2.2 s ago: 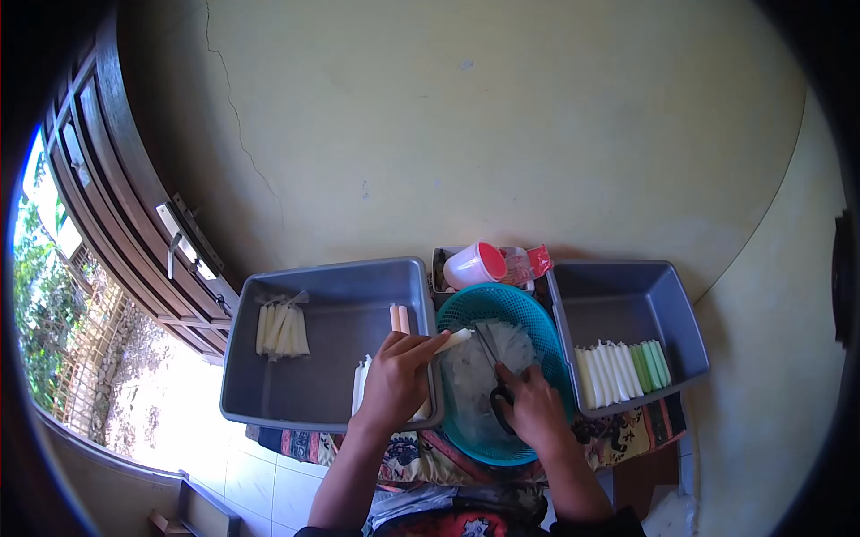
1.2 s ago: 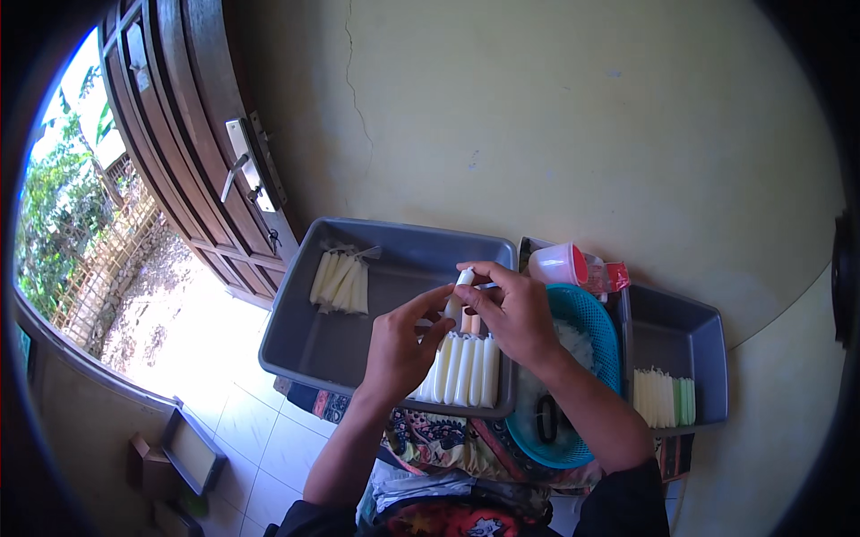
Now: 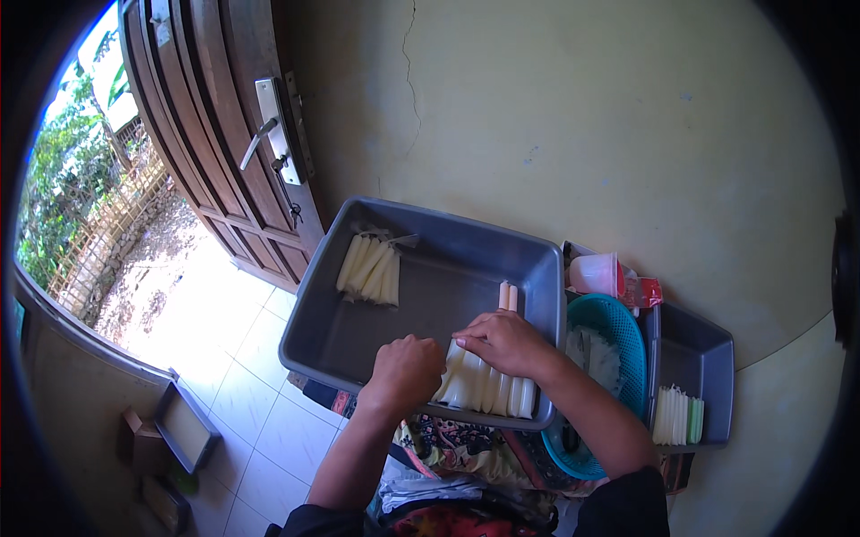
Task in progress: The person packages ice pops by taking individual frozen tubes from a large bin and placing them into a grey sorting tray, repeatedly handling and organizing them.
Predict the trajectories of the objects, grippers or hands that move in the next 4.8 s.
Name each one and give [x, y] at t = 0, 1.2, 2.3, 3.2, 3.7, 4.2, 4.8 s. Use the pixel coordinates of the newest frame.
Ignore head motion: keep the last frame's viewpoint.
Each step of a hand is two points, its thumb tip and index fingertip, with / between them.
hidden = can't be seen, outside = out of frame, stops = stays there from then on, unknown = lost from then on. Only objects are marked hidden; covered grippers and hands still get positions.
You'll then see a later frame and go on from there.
black-handled scissors: [570, 435] [570, 435] [570, 435] [570, 435] [570, 435] [582, 399] [622, 407]
white ice pop tube: hidden hidden [382, 262] [584, 328] [588, 346] [588, 343] [578, 323]
left hand: [433, 367]/[434, 372] [435, 349]/[427, 349] [369, 274]/[368, 255] [579, 345]/[583, 305] [580, 369]/[588, 329] [580, 368]/[586, 329] [563, 338]/[582, 307]
right hand: [459, 342]/[457, 339] [458, 318]/[455, 301] [384, 255]/[389, 237] [599, 344]/[613, 305] [584, 414]/[599, 382] [571, 415]/[583, 386] [591, 431]/[616, 383]

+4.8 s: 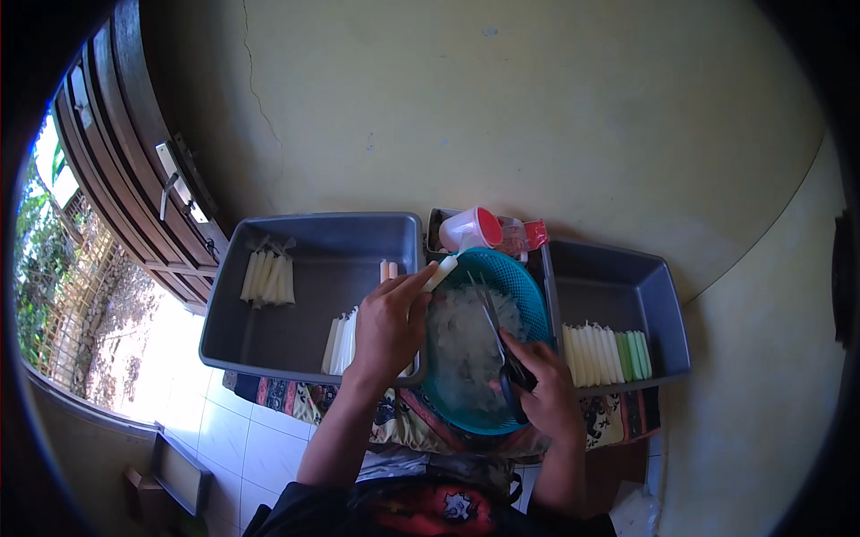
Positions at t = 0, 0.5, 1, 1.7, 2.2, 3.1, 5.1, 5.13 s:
black-handled scissors: [503, 352] [489, 344] [486, 346] [493, 344] [488, 347] [478, 373] stops
white ice pop tube: [435, 278] [440, 302] [438, 306] [438, 308] [411, 306] [385, 294] hidden hidden
left hand: [424, 295]/[434, 262] [418, 316]/[437, 287] [415, 319]/[437, 294] [415, 323]/[436, 298] [400, 325]/[409, 295] [400, 314]/[381, 272] [281, 253]/[288, 242] [280, 256]/[287, 245]
right hand: [495, 385]/[502, 331] [485, 377]/[486, 323] [483, 375]/[483, 322] [481, 369]/[491, 319] [490, 369]/[496, 331] [396, 283]/[393, 247] [298, 248]/[306, 226] [296, 250]/[304, 227]

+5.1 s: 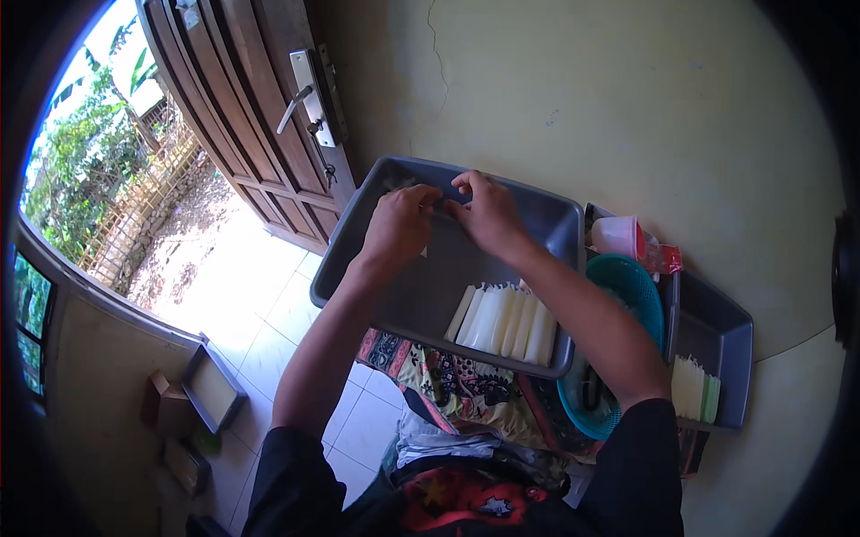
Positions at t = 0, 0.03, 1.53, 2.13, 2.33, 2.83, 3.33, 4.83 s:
black-handled scissors: [591, 384] [591, 384] [591, 384] [591, 384] [591, 384] [590, 365] [593, 362] [618, 349]
white ice pop tube: hidden hidden [435, 218] [605, 294] [618, 311] [612, 318] [615, 310] [593, 295]
left hand: [427, 203]/[436, 194] [422, 206]/[431, 197] [435, 224]/[433, 206] [599, 314]/[602, 284] [612, 332]/[615, 303] [606, 337]/[609, 309] [607, 325]/[615, 297] [567, 301]/[601, 282]
right hand: [446, 203]/[460, 182] [441, 204]/[455, 183] [437, 200]/[448, 196] [614, 288]/[626, 278] [625, 318]/[636, 301] [584, 375]/[597, 364] [589, 377]/[600, 360] [598, 374]/[622, 329]

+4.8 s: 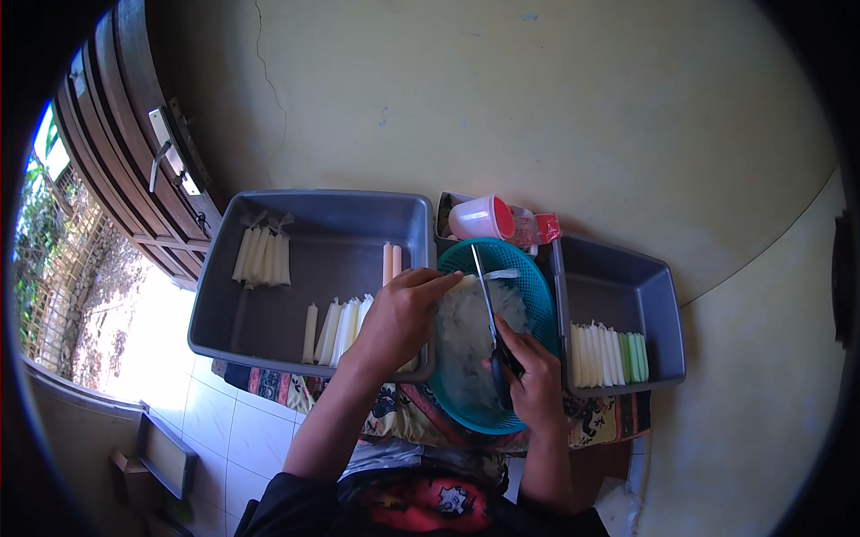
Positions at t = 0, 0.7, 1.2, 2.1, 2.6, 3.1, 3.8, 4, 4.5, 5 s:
black-handled scissors: [496, 336] [506, 336] [493, 342] [485, 347] [483, 366] stops
white ice pop tube: [454, 286] [456, 286] [456, 287] [458, 285] [413, 290] [417, 306] [414, 328] [413, 327] hidden hidden
left hand: [427, 298]/[459, 271] [430, 300]/[458, 273] [434, 301]/[458, 274] [439, 298]/[459, 271] [414, 315]/[407, 281] [398, 325]/[400, 304] [400, 332]/[403, 307] [399, 332]/[401, 306] [322, 285]/[336, 259] [264, 276]/[268, 261]
right hand: [486, 364]/[496, 313] [497, 361]/[505, 316] [490, 363]/[498, 323] [490, 353]/[499, 319] [414, 289]/[428, 256] [420, 298]/[428, 269] [419, 325]/[416, 298] [418, 326]/[416, 299] [360, 274]/[346, 238] [275, 258]/[283, 234]

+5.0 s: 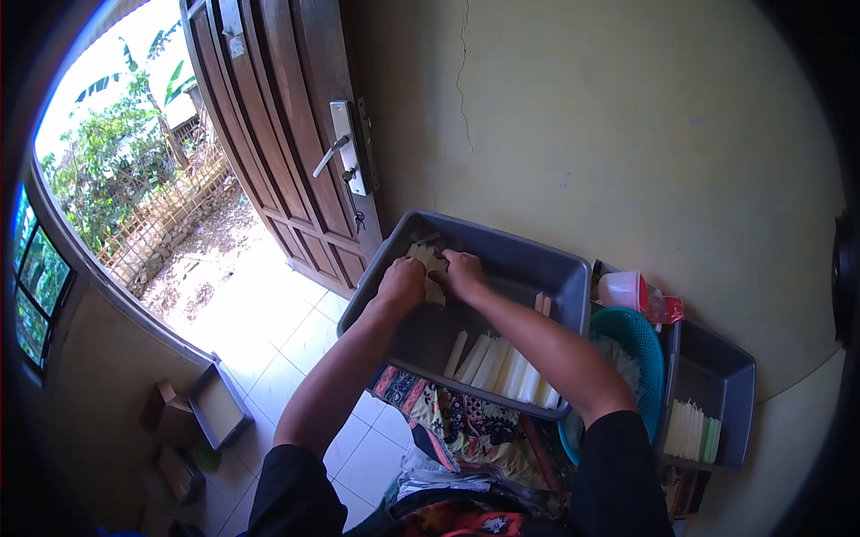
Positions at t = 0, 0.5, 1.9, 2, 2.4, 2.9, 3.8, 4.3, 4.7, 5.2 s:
black-handled scissors: [598, 419] [598, 419] [598, 419] [598, 419] [598, 419] [598, 405] [627, 410] [621, 405] stops
white ice pop tube: hidden [434, 276] [633, 358] [633, 361] [621, 356] [607, 356] [587, 348] stops
left hand: [413, 288]/[420, 275] [421, 286]/[425, 275] [615, 379]/[633, 350] [616, 382]/[635, 353] [600, 363]/[629, 345] [581, 359]/[609, 346] [559, 359]/[590, 338] [561, 364]/[596, 345] stops
right hand: [426, 275]/[438, 255] [435, 281]/[442, 271] [624, 371]/[637, 361] [624, 376]/[636, 367] [594, 412]/[619, 392] [592, 421]/[606, 404] [603, 440]/[630, 391] [599, 429]/[625, 383] stops

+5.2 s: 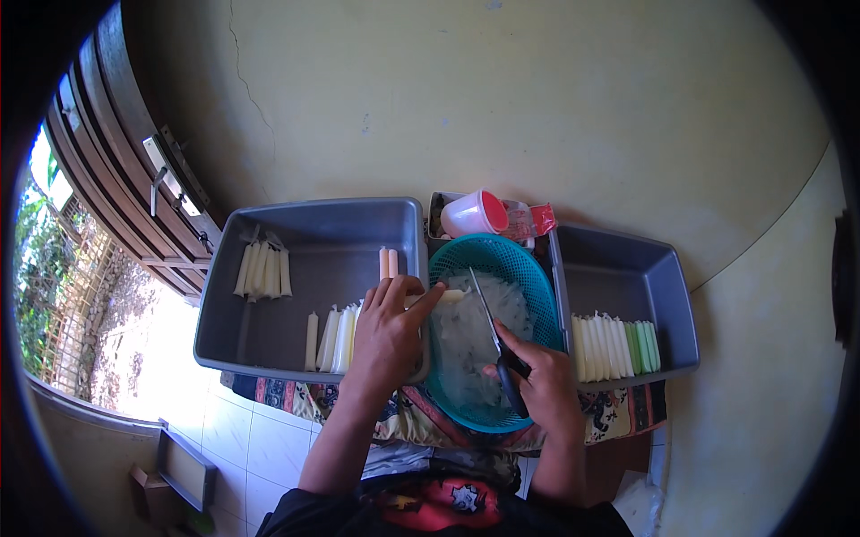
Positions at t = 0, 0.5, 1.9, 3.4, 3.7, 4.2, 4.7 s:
black-handled scissors: [500, 346] [494, 345] [488, 372] stops
white ice pop tube: [438, 297] [435, 296] [402, 294] hidden hidden hidden hidden
left hand: [413, 322]/[441, 286] [410, 319]/[435, 285] [404, 318]/[390, 282] [322, 290]/[325, 271] [260, 270]/[267, 252] [273, 284]/[280, 270] [269, 281]/[277, 265]
right hand: [486, 373]/[498, 318] [488, 363]/[499, 326] [400, 278]/[405, 253] [358, 285]/[346, 255] [285, 261]/[285, 235] [300, 275]/[303, 254] [305, 272]/[296, 242]

